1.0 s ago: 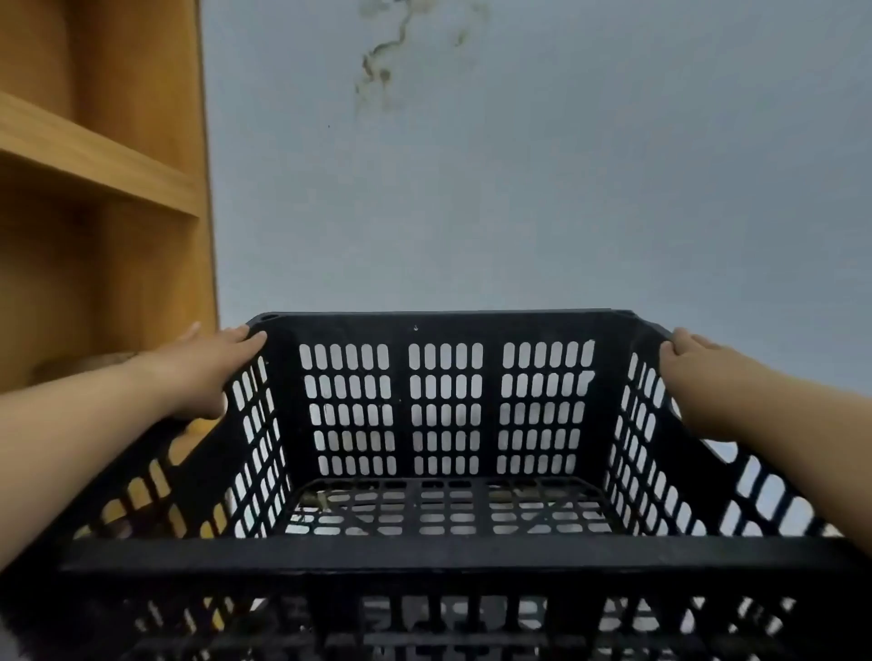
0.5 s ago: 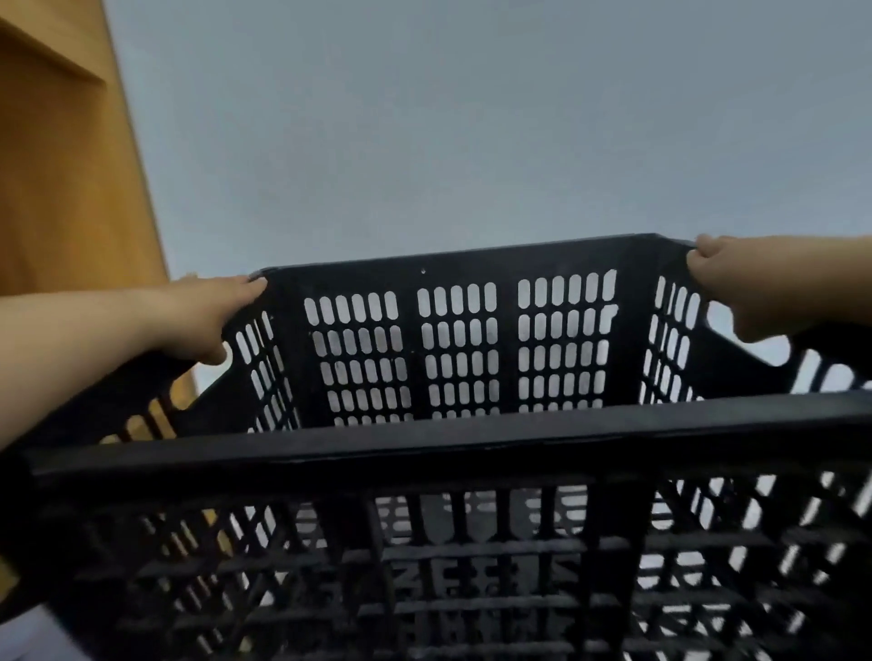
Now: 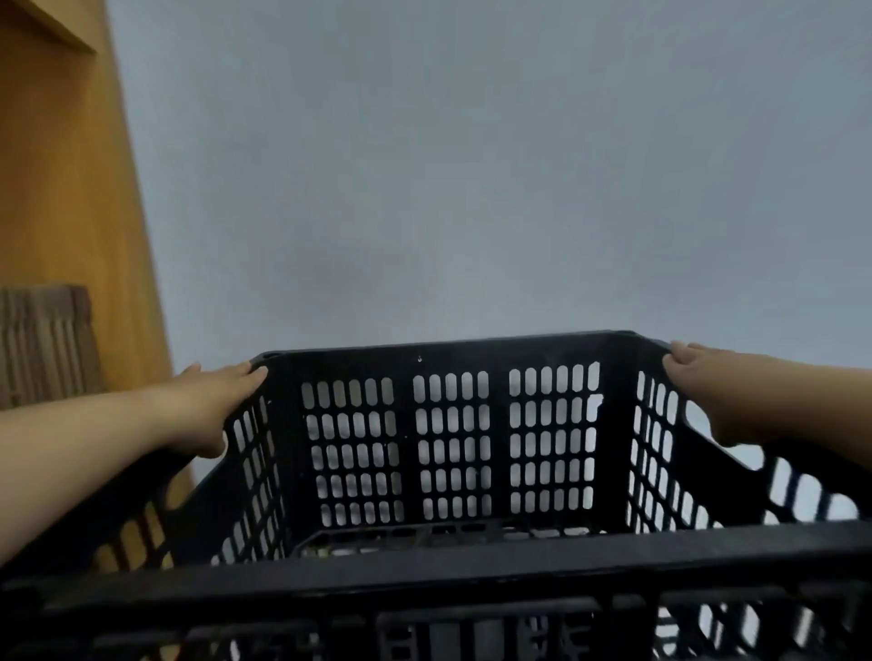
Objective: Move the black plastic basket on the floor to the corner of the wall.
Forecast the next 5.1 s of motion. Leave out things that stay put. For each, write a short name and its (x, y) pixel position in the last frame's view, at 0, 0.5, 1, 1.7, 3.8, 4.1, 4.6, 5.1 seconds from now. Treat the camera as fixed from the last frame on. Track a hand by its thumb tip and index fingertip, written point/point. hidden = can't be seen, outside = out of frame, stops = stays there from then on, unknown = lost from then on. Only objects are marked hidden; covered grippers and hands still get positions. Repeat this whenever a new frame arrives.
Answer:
black plastic basket: (450, 525) (430, 529) (437, 533) (434, 588) (427, 586) (427, 589) (449, 626) (451, 613)
left hand: (213, 437)/(268, 360) (207, 475)/(259, 401) (217, 496)/(265, 418) (199, 544)/(233, 430) (214, 431)/(210, 439) (228, 429)/(217, 424) (322, 499)/(315, 451) (339, 480)/(313, 420)
right hand: (710, 407)/(670, 361) (654, 439)/(620, 397) (652, 443)/(614, 396) (702, 485)/(651, 393) (652, 442)/(659, 416) (644, 447)/(658, 409) (500, 503)/(509, 458) (517, 486)/(519, 420)

